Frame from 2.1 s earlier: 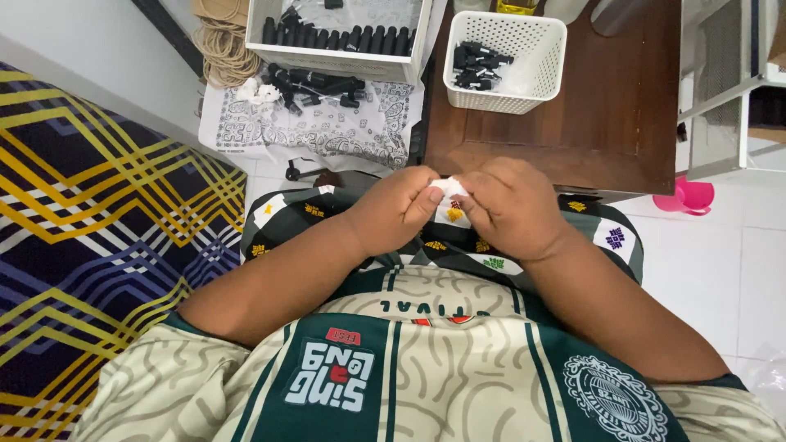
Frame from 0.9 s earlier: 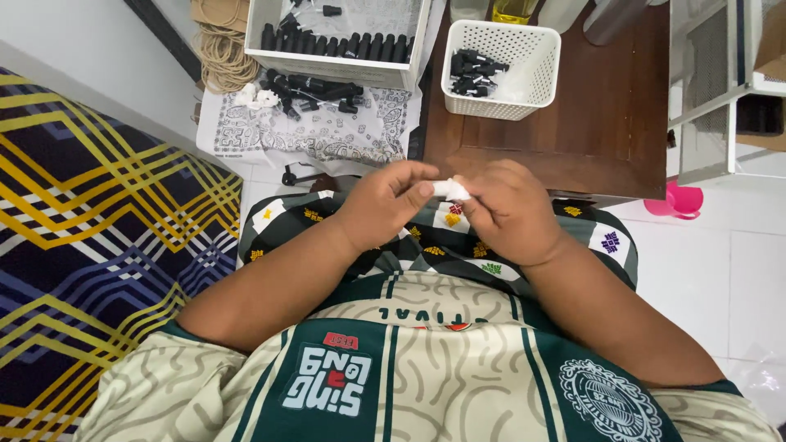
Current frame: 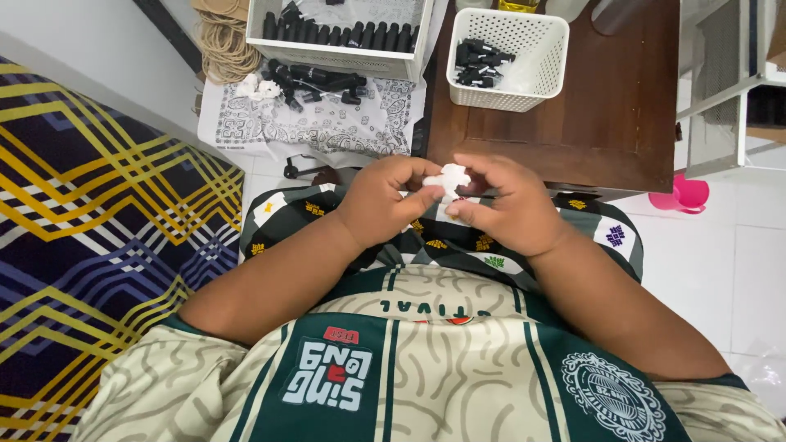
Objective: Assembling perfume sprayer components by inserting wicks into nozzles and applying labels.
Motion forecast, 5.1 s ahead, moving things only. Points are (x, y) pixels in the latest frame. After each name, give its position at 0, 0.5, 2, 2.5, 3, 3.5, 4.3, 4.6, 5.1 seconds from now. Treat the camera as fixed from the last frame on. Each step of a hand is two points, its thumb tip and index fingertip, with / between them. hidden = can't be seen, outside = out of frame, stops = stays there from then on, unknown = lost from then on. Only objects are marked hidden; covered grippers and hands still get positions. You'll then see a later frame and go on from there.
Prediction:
small crumpled white tissue: (450, 180) (453, 191) (432, 179) (424, 170) (413, 156) (411, 156) (401, 147) (403, 155) (405, 157)
left hand: (445, 192)/(440, 172) (442, 192)/(440, 172) (419, 169)/(439, 165) (422, 167)/(426, 166) (413, 155)/(414, 158) (415, 149)/(412, 158) (400, 138)/(397, 152) (405, 143)/(399, 156) (407, 146)/(402, 159)
right hand: (447, 210)/(457, 157) (453, 201)/(452, 178) (429, 191)/(426, 165) (419, 172)/(419, 162) (412, 160)/(414, 145) (410, 145)/(420, 161) (392, 151)/(394, 136) (405, 145)/(413, 156) (406, 148)/(418, 164)

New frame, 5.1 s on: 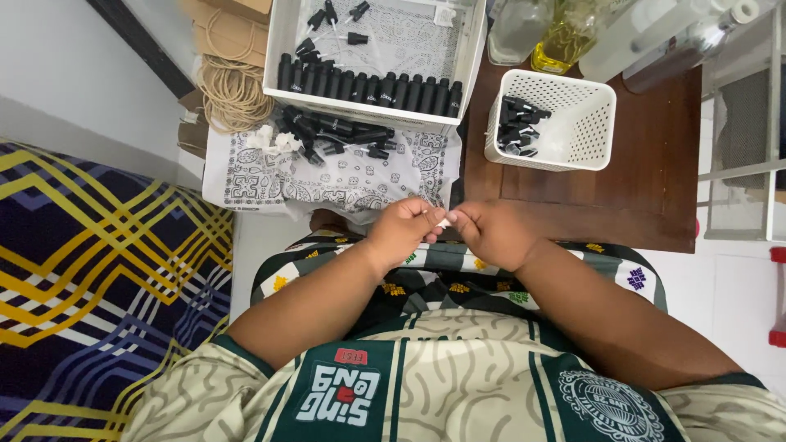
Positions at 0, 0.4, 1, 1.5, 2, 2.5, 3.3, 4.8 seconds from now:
small crumpled white tissue: (445, 221) (446, 216) (445, 219) (445, 206) (421, 186) (401, 169) (269, 145) hidden
left hand: (445, 208)/(438, 220) (443, 203)/(438, 214) (445, 205)/(439, 218) (436, 196)/(431, 209) (412, 183)/(410, 187) (398, 168)/(394, 168) (283, 148)/(254, 144) (292, 138)/(265, 123)
right hand: (450, 216)/(460, 230) (446, 219)/(451, 218) (454, 217)/(463, 234) (453, 216)/(453, 203) (543, 153)/(546, 137) (578, 146)/(601, 119) (569, 188)/(612, 168) (572, 194)/(613, 169)

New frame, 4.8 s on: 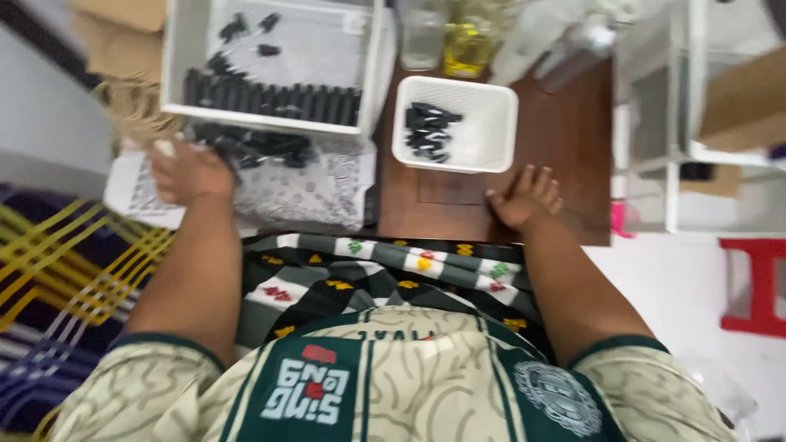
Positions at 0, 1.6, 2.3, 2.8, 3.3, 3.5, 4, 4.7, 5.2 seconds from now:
white tissue sheet: hidden hidden (518, 196) (474, 272) (458, 303) (455, 299) (448, 289) (428, 267) (442, 260)
black sprayer nozzle: hidden hidden (279, 161) (360, 247) hidden hidden hidden hidden (373, 287)
thin clear dip tube: hidden hidden hidden (424, 227) (499, 252) (498, 247) (468, 230) (455, 219) (400, 273)
left hand: (200, 152)/(170, 137) (289, 166)/(295, 156) (286, 179)/(288, 158) (393, 259)/(365, 234) (442, 287)/(430, 290) (436, 284)/(428, 292) (419, 283)/(417, 298) (389, 274)/(394, 279) (363, 274)/(386, 265)
right hand: (491, 194)/(531, 167) (755, 124)/(735, 110) (496, 239)/(498, 223) (496, 263)/(486, 233) (466, 267)/(459, 265) (464, 261)/(459, 263) (456, 255)/(452, 248) (439, 238)/(437, 230) (456, 227)/(455, 227)

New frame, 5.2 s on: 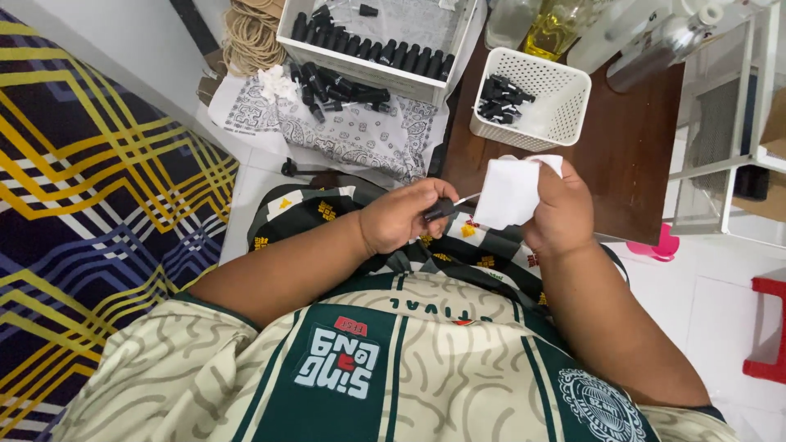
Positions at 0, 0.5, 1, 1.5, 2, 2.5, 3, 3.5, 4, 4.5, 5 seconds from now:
white tissue sheet: (510, 192) (515, 194) (518, 201) stops
black sprayer nozzle: (438, 210) (411, 171) (406, 178) (423, 176) (419, 180) (435, 179) (450, 187) (482, 194) (472, 214) (467, 213) (480, 222)
thin clear dip tube: (468, 199) (432, 151) (430, 157) (460, 150) (456, 153) (477, 154) (492, 158) (515, 188) (473, 166) (464, 172) (477, 171)
left hand: (434, 194)/(453, 194) (392, 150)/(420, 155) (370, 141)/(409, 167) (388, 141)/(426, 169) (392, 140)/(423, 170) (421, 148)/(447, 163) (450, 160)/(476, 165) (476, 206)/(504, 179) (478, 236)/(490, 205) (489, 222)/(483, 210) (497, 240)/(497, 212)
right hand: (530, 161)/(529, 161) (530, 181)/(523, 179) (535, 187)/(527, 185) (542, 194)/(541, 187) stops

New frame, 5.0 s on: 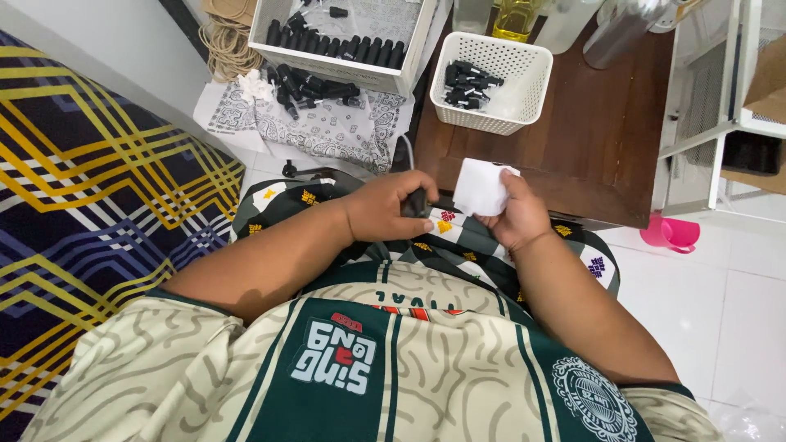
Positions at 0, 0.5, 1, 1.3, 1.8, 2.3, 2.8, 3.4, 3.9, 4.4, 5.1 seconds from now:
white tissue sheet: (481, 187) (439, 205) (444, 216) (435, 222) (457, 186) (433, 216) (461, 205) (462, 211) (461, 220) (462, 214) (508, 151)
black sprayer nozzle: (416, 203) (428, 200) (440, 198) (428, 204) (415, 216) (408, 246) (405, 250) (409, 233) hidden hidden (368, 179)
thin clear dip tube: (409, 151) (404, 157) (416, 155) (405, 172) (407, 159) (450, 190) (441, 219) (445, 170) (469, 190) (440, 201) (515, 122)
left hand: (432, 219)/(436, 192) (427, 224)/(432, 159) (428, 226)/(425, 168) (427, 202)/(427, 191) (414, 187)/(425, 195) (426, 226)/(427, 244) (422, 236)/(419, 257) (424, 208)/(428, 225) (433, 221)/(434, 236) (419, 207)/(419, 217) (377, 157)/(378, 167)
right hand: (503, 172)/(500, 174) (440, 208)/(441, 190) (447, 201)/(446, 195) (441, 207)/(443, 206) (486, 175)/(471, 175) (424, 225)/(424, 227) (458, 196)/(459, 197) (458, 204)/(458, 179) (460, 191)/(458, 191) (460, 184)/(461, 189) (516, 126)/(505, 134)

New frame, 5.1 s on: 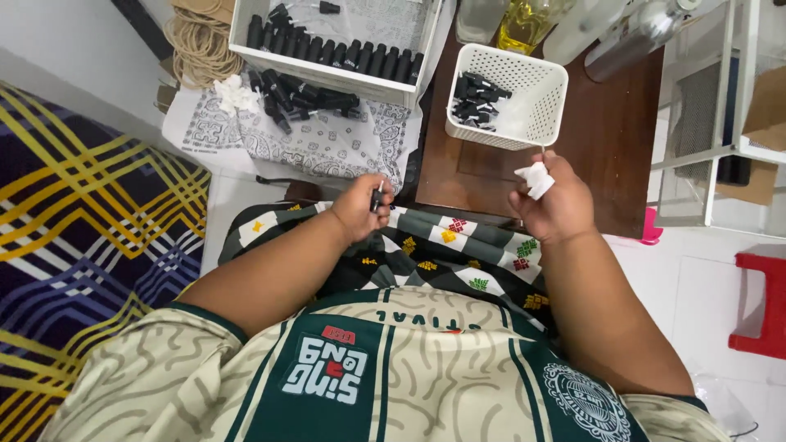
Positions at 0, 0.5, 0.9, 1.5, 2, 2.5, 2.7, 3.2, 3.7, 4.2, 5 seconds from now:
white tissue sheet: (536, 179) (546, 146) (513, 136) (442, 193) (446, 217) (452, 212) (450, 204) (424, 184) (393, 193) (415, 177) (423, 179)
black sprayer nozzle: (376, 200) (400, 187) (409, 188) (426, 199) (424, 211) (432, 204) (437, 209) (425, 190) (413, 170) (415, 162) hidden
left hand: (385, 177)/(387, 188) (397, 182)/(401, 173) (409, 187)/(409, 174) (425, 192)/(426, 195) (433, 223)/(432, 208) (437, 214)/(438, 201) (438, 211)/(442, 203) (423, 175)/(434, 174) (408, 167)/(422, 165) (409, 169)/(422, 173) (421, 178)/(424, 172)
right hand: (544, 155)/(532, 161) (557, 125)/(553, 126) (532, 129)/(532, 130) (439, 208)/(436, 190) (444, 212)/(442, 205) (454, 207)/(452, 198) (449, 213)/(448, 202) (420, 200)/(419, 182) (386, 205)/(385, 199) (414, 196)/(410, 185) (418, 190)/(416, 178)

